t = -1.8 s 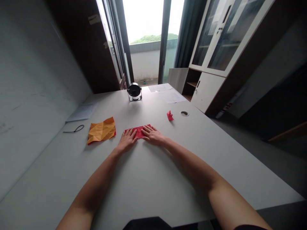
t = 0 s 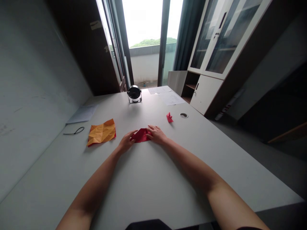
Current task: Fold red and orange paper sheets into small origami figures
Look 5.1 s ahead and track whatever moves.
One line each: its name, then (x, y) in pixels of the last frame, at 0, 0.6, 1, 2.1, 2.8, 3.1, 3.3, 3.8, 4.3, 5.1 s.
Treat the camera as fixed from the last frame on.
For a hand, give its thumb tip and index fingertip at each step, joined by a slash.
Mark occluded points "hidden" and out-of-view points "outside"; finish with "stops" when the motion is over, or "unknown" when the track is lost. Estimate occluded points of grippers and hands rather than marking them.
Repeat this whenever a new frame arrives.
red origami paper sheet: (141, 135) (142, 136) (145, 142) (140, 139) (137, 137) (136, 136) (135, 136) (138, 141) (136, 140) (135, 140)
left hand: (135, 140)/(138, 130) (136, 139)/(139, 134) (141, 143)/(144, 141) (138, 135)/(139, 134) (134, 133)/(134, 134) (132, 132)/(133, 132) (131, 132)/(132, 132) (136, 135)/(137, 136) (134, 133)/(135, 135) (132, 132)/(133, 133)
right hand: (147, 135)/(145, 128) (145, 136)/(143, 126) (148, 132)/(145, 130) (145, 135)/(143, 135) (146, 132)/(149, 135) (147, 131)/(150, 134) (149, 128)/(151, 132) (144, 136)/(144, 138) stops

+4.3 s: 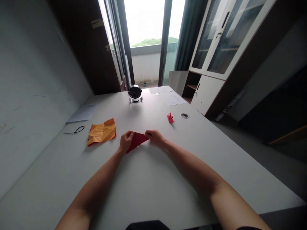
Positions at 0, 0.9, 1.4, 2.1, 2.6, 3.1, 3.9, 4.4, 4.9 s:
red origami paper sheet: (137, 140) (135, 140) (136, 140) (137, 142) (137, 142) (138, 143) (140, 148) (138, 144) (140, 134)
left hand: (134, 133)/(136, 135) (132, 132)/(133, 133) (133, 132)/(134, 133) (134, 133)/(135, 135) (135, 134)/(136, 135) (136, 135)/(137, 137) (138, 137)/(140, 138) (135, 133)/(137, 134) (136, 134)/(135, 129)
right hand: (146, 135)/(146, 138) (146, 134)/(145, 136) (146, 135)/(144, 135) (146, 135)/(144, 136) (146, 136)/(144, 136) (146, 136)/(144, 137) (145, 136)/(144, 137) (146, 137)/(143, 137) (148, 131)/(146, 130)

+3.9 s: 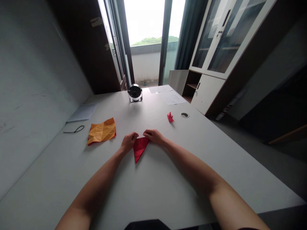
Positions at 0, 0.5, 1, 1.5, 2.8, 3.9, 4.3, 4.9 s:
red origami paper sheet: (140, 147) (138, 144) (139, 134) (138, 132) (140, 133) (144, 134) (141, 138) (138, 135)
left hand: (138, 136)/(140, 137) (135, 133)/(137, 134) (136, 134)/(134, 128) (133, 132)/(132, 128) (135, 131)/(135, 126) unknown
right hand: (145, 135)/(144, 136) (146, 136)/(143, 136) (148, 130)/(146, 130) (146, 131)/(144, 127) (144, 131)/(143, 128) (146, 132)/(147, 130) (148, 133)/(144, 132) (142, 136)/(141, 133)

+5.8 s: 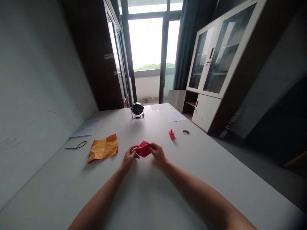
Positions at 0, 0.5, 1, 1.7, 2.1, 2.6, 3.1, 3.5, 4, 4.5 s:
red origami paper sheet: (143, 149) (143, 149) (145, 154) (142, 159) (142, 159) (142, 146) (141, 151) (141, 153) (141, 159) (138, 154)
left hand: (138, 150)/(139, 147) (137, 149)/(140, 148) (139, 151)/(138, 149) (139, 151)/(140, 153) (138, 151)/(139, 152) (135, 149)/(136, 150) (133, 148)/(137, 149) (140, 152)/(140, 147) (141, 153)/(141, 153) (134, 148)/(135, 149)
right hand: (148, 148)/(147, 148) (148, 149)/(148, 147) (148, 148)/(148, 148) (146, 150)/(147, 153) (147, 148)/(149, 153) (150, 145)/(147, 146) (146, 150)/(142, 150) (145, 153)/(145, 152) (144, 153)/(145, 155) (142, 155)/(144, 156)

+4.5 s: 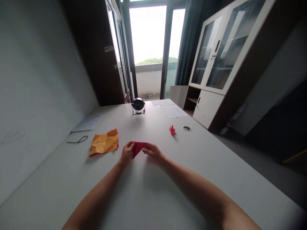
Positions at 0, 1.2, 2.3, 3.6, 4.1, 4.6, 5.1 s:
red origami paper sheet: (138, 148) (146, 147) (142, 149) (145, 147) (144, 147) (144, 149) (144, 152)
left hand: (135, 143)/(136, 143) (140, 145)/(142, 147) (138, 144)/(138, 146) (142, 147)/(142, 146) (141, 147)/(143, 144) (141, 148)/(144, 145) (142, 148)/(143, 149)
right hand: (143, 150)/(144, 150) (147, 146)/(147, 147) (148, 147)/(145, 148) (147, 144)/(146, 146) (146, 145)/(145, 147) (147, 144)/(144, 144) (146, 146)/(143, 147)

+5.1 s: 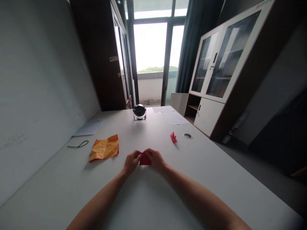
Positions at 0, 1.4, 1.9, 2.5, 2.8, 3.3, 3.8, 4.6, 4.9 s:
red origami paper sheet: (145, 159) (141, 149) (142, 150) (142, 152) (142, 153) (143, 155) (143, 156) (141, 157) (141, 157)
left hand: (142, 155)/(143, 155) (141, 153)/(141, 154) (140, 152)/(141, 151) (140, 152)/(140, 149) (141, 153)/(142, 152) (142, 154)/(143, 155) stops

